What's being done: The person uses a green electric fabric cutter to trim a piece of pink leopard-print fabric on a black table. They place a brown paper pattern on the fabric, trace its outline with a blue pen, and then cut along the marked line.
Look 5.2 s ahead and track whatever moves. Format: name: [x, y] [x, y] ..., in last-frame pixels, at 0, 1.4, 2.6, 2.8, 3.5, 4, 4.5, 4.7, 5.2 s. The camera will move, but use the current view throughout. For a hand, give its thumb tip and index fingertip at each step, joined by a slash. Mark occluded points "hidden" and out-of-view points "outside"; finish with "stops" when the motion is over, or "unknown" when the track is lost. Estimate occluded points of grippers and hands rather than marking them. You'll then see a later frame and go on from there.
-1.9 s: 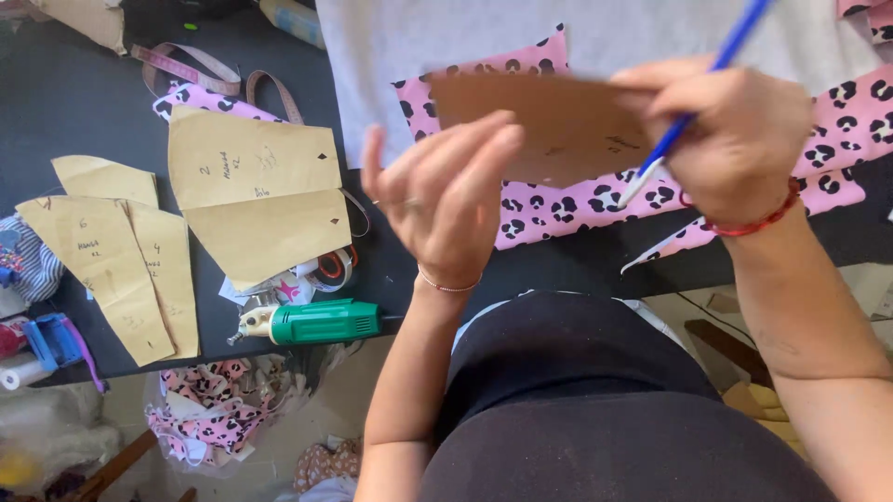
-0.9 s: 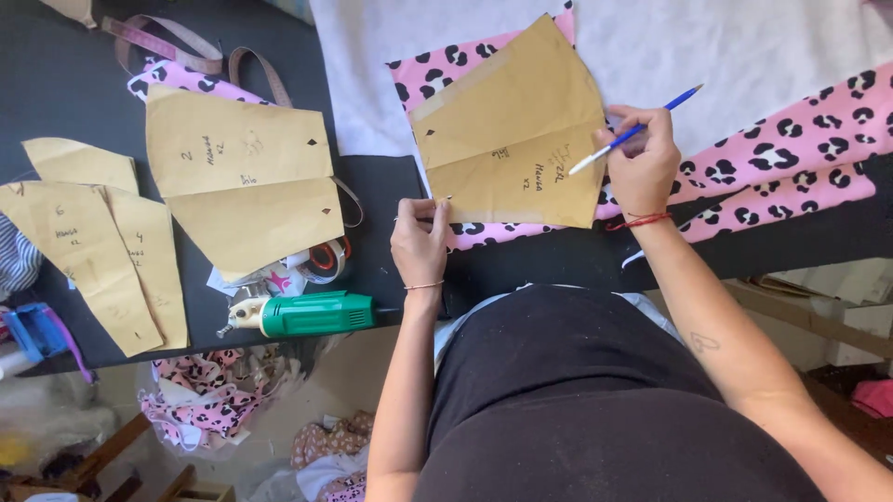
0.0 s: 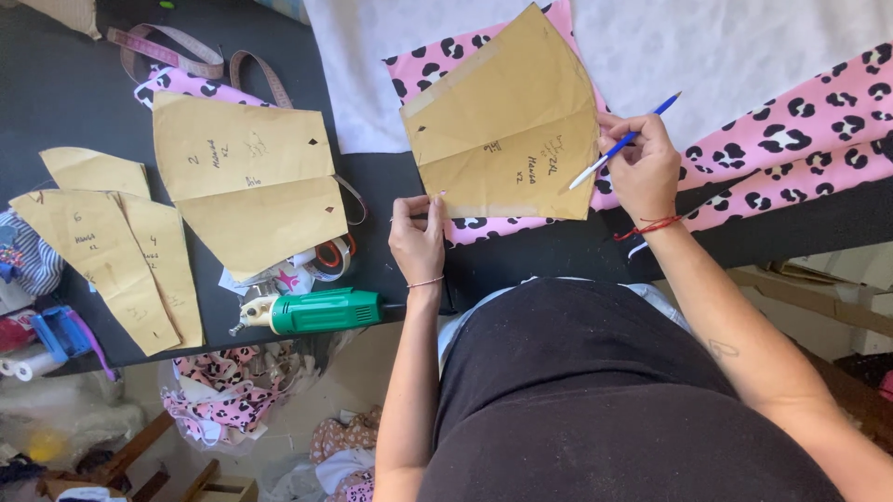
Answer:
brown paper sleeve pattern marked 2XL: [505, 128] [506, 131] [522, 123] [523, 96] [514, 78] [520, 94] [517, 113] stops
blue and white pen: [625, 141] [628, 139] outside outside [647, 106] [627, 143] [617, 170] [619, 165] [632, 153]
pink leopard-print fabric piece: [440, 67] [440, 67] [462, 53] [462, 34] [514, 191] [489, 199] [432, 39] stops
left hand: [435, 199]/[425, 200] [439, 200]/[427, 200] [415, 65]/[398, 66] [408, 47]/[397, 58] [457, 161]/[448, 153] [540, 213]/[560, 206] [463, 216]/[468, 206] [453, 213]/[452, 202] [450, 209]/[444, 189]
right hand: [600, 138]/[613, 137] [594, 142]/[612, 129] outside outside [612, 107]/[639, 104] [585, 152]/[622, 139] [582, 174]/[614, 170] [587, 171]/[615, 164] [588, 168]/[627, 152]

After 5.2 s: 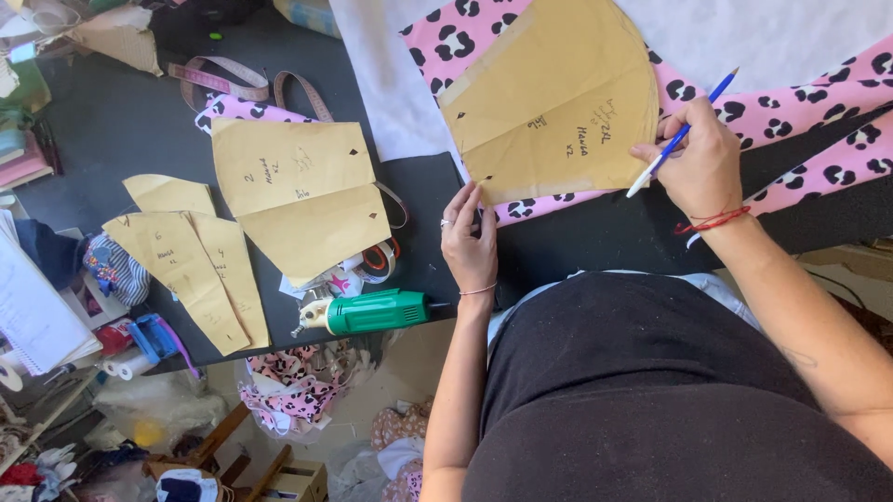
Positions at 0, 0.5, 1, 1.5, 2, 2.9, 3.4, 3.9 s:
blue and white pen: [682, 132] [675, 133] [677, 156] [662, 165] [656, 169] [674, 172] [702, 107] [674, 134]
left hand: [487, 206]/[479, 187] [484, 206]/[478, 185] [485, 205]/[484, 184] [482, 201]/[476, 180] [480, 200]/[474, 177] [601, 168]/[561, 98] [607, 166]/[598, 86] [619, 173]/[635, 63]
right hand: [633, 152]/[675, 132] [630, 148]/[667, 136] [620, 172]/[648, 150] [621, 183]/[639, 163] [621, 183]/[640, 168] [633, 177]/[647, 161] [671, 81]/[674, 68] [652, 117]/[656, 100]

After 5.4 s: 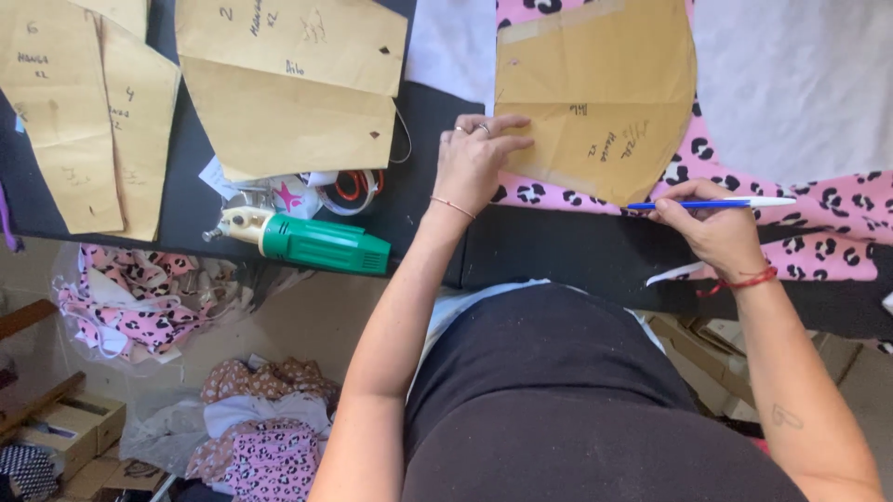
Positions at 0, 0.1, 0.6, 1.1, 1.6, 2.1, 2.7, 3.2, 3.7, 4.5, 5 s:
brown paper sleeve pattern marked 2XL: [597, 100] [597, 100] [597, 100] [597, 100] [597, 100] [597, 100] [595, 108] outside [140, 28] [184, 53] [184, 53]
blue and white pen: [712, 204] [713, 172] [584, 3] outside [743, 70] [733, 26] [773, 225] [760, 214] stops
green electric fabric cutter: [310, 243] [310, 243] [310, 243] [310, 243] [310, 243] [310, 243] [310, 243] [310, 243] [298, 245] [615, 323] [627, 297]
left hand: [493, 156]/[527, 148] [498, 145]/[531, 133] [539, 130]/[540, 52] [589, 74]/[592, 48] [654, 47]/[666, 27] [634, 76]/[665, 36] [576, 78]/[571, 1] outside [139, 87]/[47, 71] [521, 228]/[543, 206] [519, 227]/[543, 206]
right hand: [657, 199]/[659, 199] [652, 162]/[660, 157] [552, 9]/[551, 2] outside [733, 33]/[718, 36] outside [758, 195]/[777, 218] [420, 250]/[420, 228] [309, 274]/[289, 225] [601, 311]/[626, 308] [595, 269]/[629, 274]

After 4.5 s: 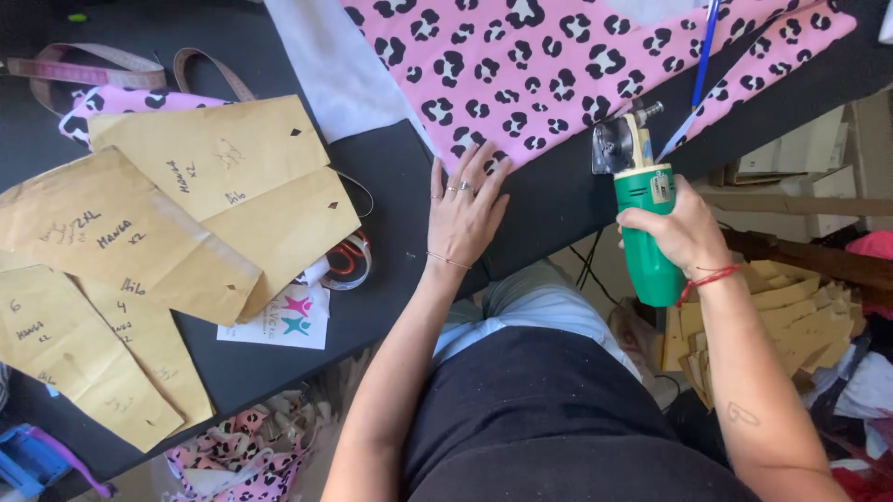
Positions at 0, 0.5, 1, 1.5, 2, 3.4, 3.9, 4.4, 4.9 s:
green electric fabric cutter: [646, 216] [640, 186] [647, 123] [657, 45] outside outside [706, 84] [676, 80] [618, 92]
left hand: [504, 191]/[510, 159] [503, 191]/[510, 158] [501, 188]/[509, 155] [500, 172]/[505, 148] [497, 169]/[502, 145] [493, 176]/[499, 154] [482, 194]/[487, 173] [484, 196]/[486, 178] [479, 198]/[486, 182]
right hand: [624, 213]/[646, 196] [592, 180]/[627, 164] [600, 133]/[632, 115] [623, 48]/[635, 37] outside [658, 24]/outside [724, 121]/[699, 85] [692, 126]/[665, 87] [641, 124]/[618, 91]

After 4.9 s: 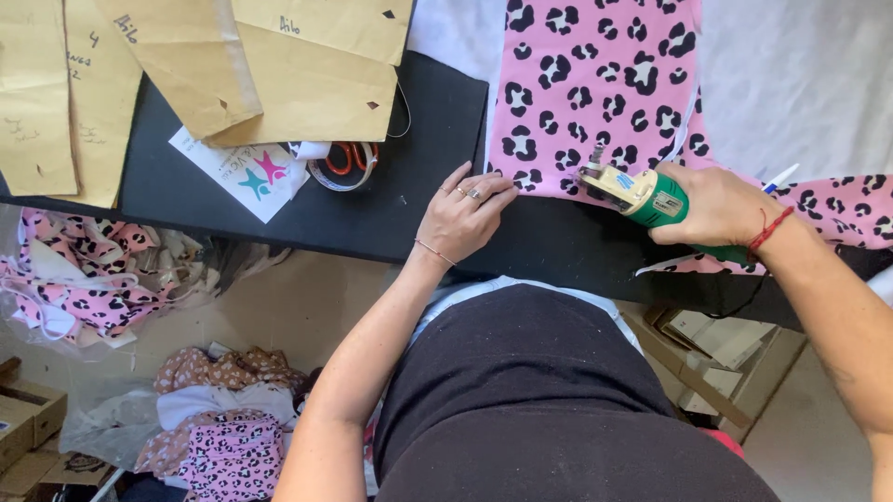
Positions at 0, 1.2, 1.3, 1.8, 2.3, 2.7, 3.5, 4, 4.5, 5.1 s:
green electric fabric cutter: [659, 201] [525, 252] [516, 244] [503, 209] [505, 149] [513, 106] [762, 175] outside outside outside
pink leopard-print fabric piece: [593, 86] [593, 86] [593, 86] [593, 86] [593, 86] [593, 86] [598, 54] [612, 47] [603, 57] [598, 61]
narrow pink leopard-print offcut: hidden [483, 194] [480, 192] [474, 190] [473, 203] [476, 210] [452, 175] stops
left hand: [500, 199]/[516, 191] [443, 203]/[465, 196] [440, 202]/[464, 197] [435, 208]/[457, 202] [430, 209]/[453, 203] [431, 209]/[453, 202] [561, 203]/[565, 204] [609, 155]/[614, 155] [609, 159]/[601, 176] [608, 161]/[597, 178]
right hand: [658, 238]/[659, 200] [488, 244]/[534, 235] [479, 233]/[526, 227] [462, 190]/[511, 187] [452, 133]/[501, 131] [451, 85]/[504, 86] [713, 193]/[774, 160] [840, 17]/outside outside outside

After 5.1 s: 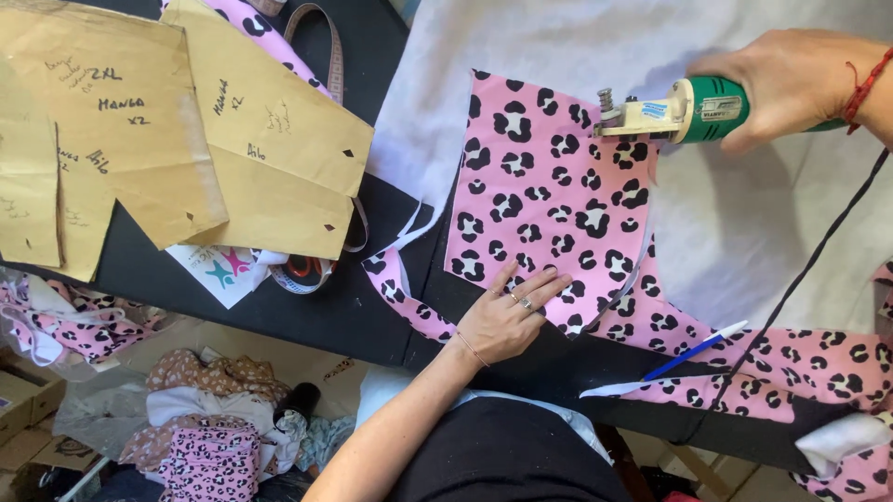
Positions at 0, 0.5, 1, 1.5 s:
green electric fabric cutter: [714, 110] [644, 117] [534, 132] [735, 291]
pink leopard-print fabric piece: [551, 206] [549, 206] [547, 226] [540, 277]
narrow pink leopard-print offcut: [402, 296] [402, 296] [402, 296] [414, 261]
left hand: [546, 310]/[535, 322] [541, 313]/[534, 321] [540, 317]/[533, 323] [537, 343]/[529, 348]
right hand: [731, 148]/[704, 104] [657, 157]/[637, 115] [544, 178]/[523, 121] [699, 313]/[730, 256]

